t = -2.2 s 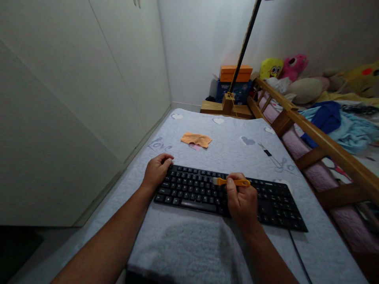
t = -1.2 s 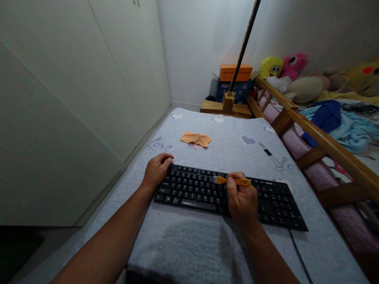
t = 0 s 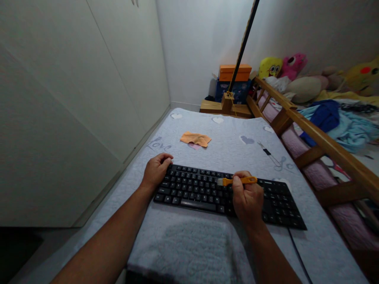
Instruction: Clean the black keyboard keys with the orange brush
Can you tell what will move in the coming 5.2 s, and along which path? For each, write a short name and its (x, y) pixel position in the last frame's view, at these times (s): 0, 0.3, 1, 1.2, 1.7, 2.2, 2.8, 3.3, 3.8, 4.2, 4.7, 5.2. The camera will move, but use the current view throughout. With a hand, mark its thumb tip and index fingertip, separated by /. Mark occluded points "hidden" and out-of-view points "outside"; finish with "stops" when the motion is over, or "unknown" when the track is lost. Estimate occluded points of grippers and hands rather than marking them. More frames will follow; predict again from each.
small orange brush: (237, 181) (236, 180) (240, 175) (237, 175) (238, 179) (239, 177) (238, 179) (239, 180) (244, 174) (248, 184) stops
right hand: (237, 176)/(233, 183) (237, 175)/(232, 181) (240, 167)/(236, 173) (237, 169)/(233, 174) (237, 173)/(234, 180) (239, 173)/(234, 179) (237, 175)/(233, 181) (237, 175)/(232, 182) (244, 171)/(237, 170) (245, 181)/(242, 186) (242, 182)/(239, 189) (243, 179)/(239, 186)

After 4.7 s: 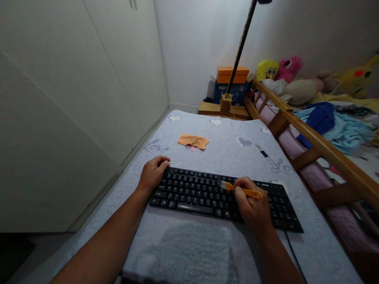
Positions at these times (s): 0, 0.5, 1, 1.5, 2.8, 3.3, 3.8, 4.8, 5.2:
small orange brush: (240, 190) (242, 188) (242, 189) (242, 190) (247, 190) (247, 190) (247, 190) (255, 189) (255, 188)
right hand: (238, 186)/(235, 192) (239, 182)/(235, 190) (240, 184)/(234, 191) (239, 185)/(234, 192) (246, 184)/(240, 193) (245, 185)/(240, 193) (244, 184)/(240, 193) (252, 182)/(247, 191) (253, 182)/(247, 188)

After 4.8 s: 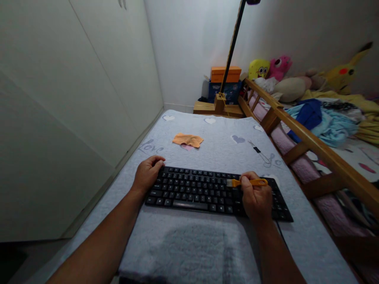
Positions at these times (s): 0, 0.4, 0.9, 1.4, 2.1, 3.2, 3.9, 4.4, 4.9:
right hand: (244, 176)/(240, 185) (245, 176)/(240, 182) (245, 176)/(240, 183) (248, 173)/(244, 176) (247, 172)/(242, 176) (247, 172)/(242, 176) (246, 173)/(241, 179) (246, 174)/(240, 180) (243, 174)/(238, 179)

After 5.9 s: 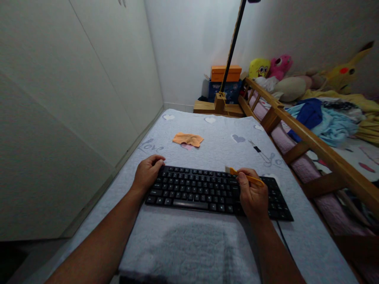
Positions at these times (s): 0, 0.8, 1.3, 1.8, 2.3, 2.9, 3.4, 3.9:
small orange brush: (244, 176) (240, 178) (237, 177) (233, 178) (230, 177) (229, 176) (231, 171) (228, 166)
right hand: (241, 173)/(236, 175) (238, 174)/(233, 179) (235, 174)/(230, 178) (231, 176)/(226, 180) (227, 175)/(222, 178) (227, 173)/(223, 176) (227, 169)/(223, 173) (225, 163)/(222, 169)

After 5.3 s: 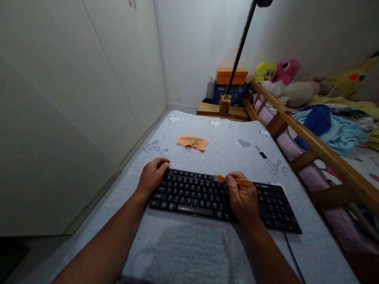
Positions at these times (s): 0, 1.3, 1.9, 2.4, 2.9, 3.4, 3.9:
small orange brush: (233, 181) (230, 181) (224, 182) (222, 182) stops
right hand: (230, 176)/(225, 183) (226, 178)/(222, 181) (221, 180)/(217, 183) (219, 179)/(215, 182) (219, 179)/(215, 183) (218, 180)/(214, 183) (218, 178)/(213, 180)

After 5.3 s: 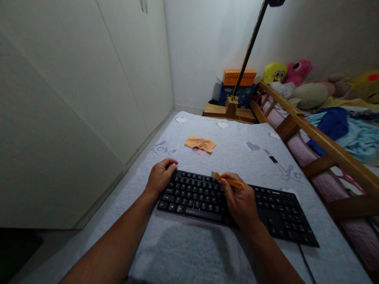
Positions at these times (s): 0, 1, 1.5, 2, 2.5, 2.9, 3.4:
small orange brush: (227, 181) (223, 182) (217, 182) (219, 181) (217, 175) (217, 177) (216, 178)
right hand: (224, 179)/(220, 180) (220, 181)/(216, 181) (213, 182)/(208, 182) (216, 181)/(211, 181) (212, 173)/(210, 179) (214, 175)/(210, 179) (213, 177)/(209, 180)

